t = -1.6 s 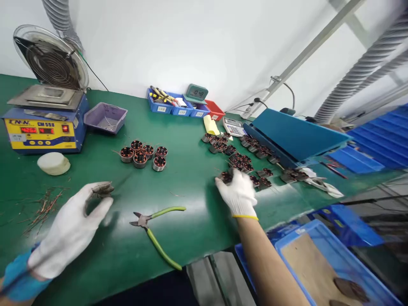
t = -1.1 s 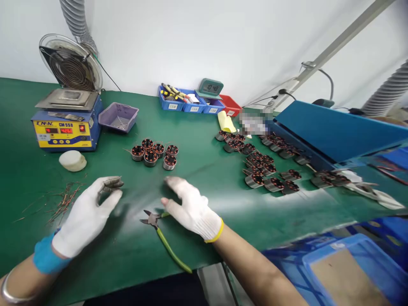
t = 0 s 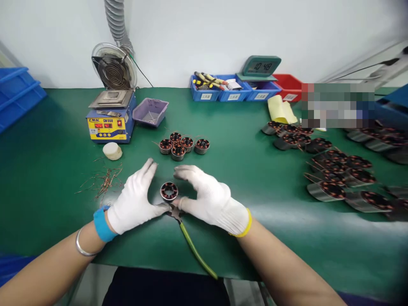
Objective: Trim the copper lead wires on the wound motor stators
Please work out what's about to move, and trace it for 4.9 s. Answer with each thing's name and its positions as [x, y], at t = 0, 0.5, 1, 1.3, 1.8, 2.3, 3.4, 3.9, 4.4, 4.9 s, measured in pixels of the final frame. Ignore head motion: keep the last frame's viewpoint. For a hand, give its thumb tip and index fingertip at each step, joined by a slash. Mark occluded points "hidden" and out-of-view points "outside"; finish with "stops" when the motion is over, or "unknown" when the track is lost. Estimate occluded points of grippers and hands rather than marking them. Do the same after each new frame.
copper-wound motor stator: [169, 192] [164, 198] [165, 205] [164, 208] [159, 209] [161, 213] [163, 212] [156, 214] [160, 212] [164, 225]
left hand: [167, 204]/[158, 167] [167, 193]/[163, 202] [151, 188]/[151, 178] [166, 217]/[175, 194] [168, 215]/[161, 209] [165, 220]/[166, 209] [170, 208]/[165, 217] [156, 224]/[162, 207] [165, 214]/[170, 204] [158, 243]/[168, 232]
right hand: [178, 201]/[175, 181] [187, 215]/[195, 183] [169, 219]/[168, 198] [185, 209]/[182, 211] [172, 219]/[163, 218] [181, 212]/[178, 213] [174, 227]/[177, 231] [171, 219]/[168, 210] [173, 211]/[182, 225] [176, 218]/[186, 229]

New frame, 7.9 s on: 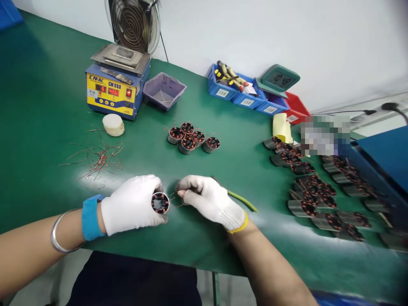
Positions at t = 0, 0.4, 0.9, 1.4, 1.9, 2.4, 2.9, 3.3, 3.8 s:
copper-wound motor stator: [160, 202] [160, 204] [159, 202] [161, 204] [170, 203] [179, 220] [176, 220] [172, 213] [166, 193]
left hand: [163, 213]/[158, 198] [163, 212]/[158, 200] [162, 210]/[157, 199] [162, 213]/[156, 201] [175, 205]/[173, 202] [166, 260]/[177, 249] [172, 251]/[179, 237] [173, 215]/[170, 213] [172, 211]/[167, 164]
right hand: [179, 194]/[177, 195] [178, 192]/[176, 193] [181, 223]/[170, 216] [180, 210]/[179, 205] [185, 207]/[189, 217] [190, 223]/[195, 228] [193, 219]/[197, 227] [181, 215]/[183, 219] [192, 198]/[185, 184]

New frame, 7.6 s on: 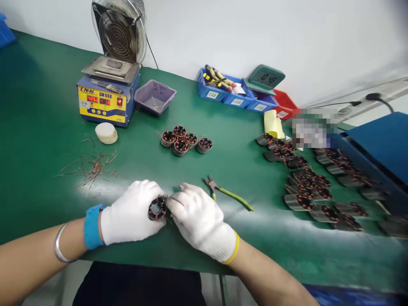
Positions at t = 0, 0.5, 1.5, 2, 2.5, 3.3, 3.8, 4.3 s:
green-handled cutting pliers: [219, 191] [219, 191] [216, 198] [232, 205] [200, 239] [189, 244] [186, 236] [185, 231]
copper-wound motor stator: [157, 208] [156, 209] [158, 206] [159, 203] [164, 197] [161, 203] stops
left hand: [162, 215]/[161, 203] [158, 214]/[154, 203] [162, 207]/[158, 205] [163, 204]/[160, 201] [170, 196]/[166, 203] [166, 207]/[165, 207] stops
right hand: [177, 207]/[170, 204] [175, 216]/[169, 215] [225, 223]/[229, 196] [227, 223]/[225, 192] [213, 281]/[190, 239] [193, 291]/[192, 270] [185, 276]/[187, 255] [187, 261]/[183, 246]

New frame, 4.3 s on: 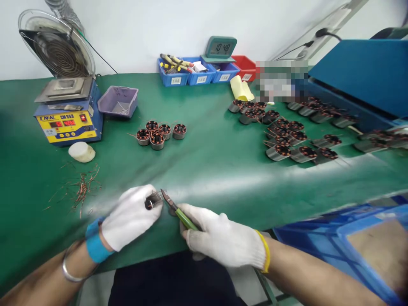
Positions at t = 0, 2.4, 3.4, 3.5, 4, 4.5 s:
green-handled cutting pliers: [182, 216] [203, 174] [171, 223] stops
copper-wound motor stator: [152, 201] [142, 206] [153, 202] [155, 201] [157, 201] [160, 200]
left hand: [156, 202]/[155, 206] [144, 205]/[143, 208] [150, 196]/[145, 209] [152, 193]/[148, 206] [150, 201]/[150, 205] [151, 198]/[149, 206]
right hand: [186, 242]/[180, 230] [191, 191]/[187, 175] [171, 252]/[165, 232] [168, 250]/[162, 226] unknown

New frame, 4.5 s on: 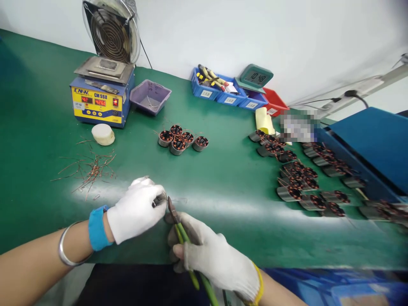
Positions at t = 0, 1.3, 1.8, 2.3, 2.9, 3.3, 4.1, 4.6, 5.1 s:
green-handled cutting pliers: [180, 230] [191, 214] [259, 216] [281, 207] stops
copper-wound motor stator: [157, 201] [278, 180] stops
copper-wound motor stator: [200, 144] [200, 144] [191, 166] [118, 199] [161, 203] stops
left hand: [161, 200]/[158, 208] [192, 159]/[195, 146] [197, 173]/[192, 170] [129, 210]/[116, 210] [163, 208]/[167, 196] [161, 204]/[166, 162] [160, 203]/[159, 198] [162, 200]/[156, 201] [159, 203]/[159, 197]
right hand: [172, 251]/[166, 229] [225, 214]/[233, 187] [260, 232]/[255, 217] [210, 168]/[223, 151] [171, 206]/[166, 174] [177, 215]/[164, 200] [180, 188]/[177, 189] [160, 182]/[156, 187] [179, 185]/[180, 182]

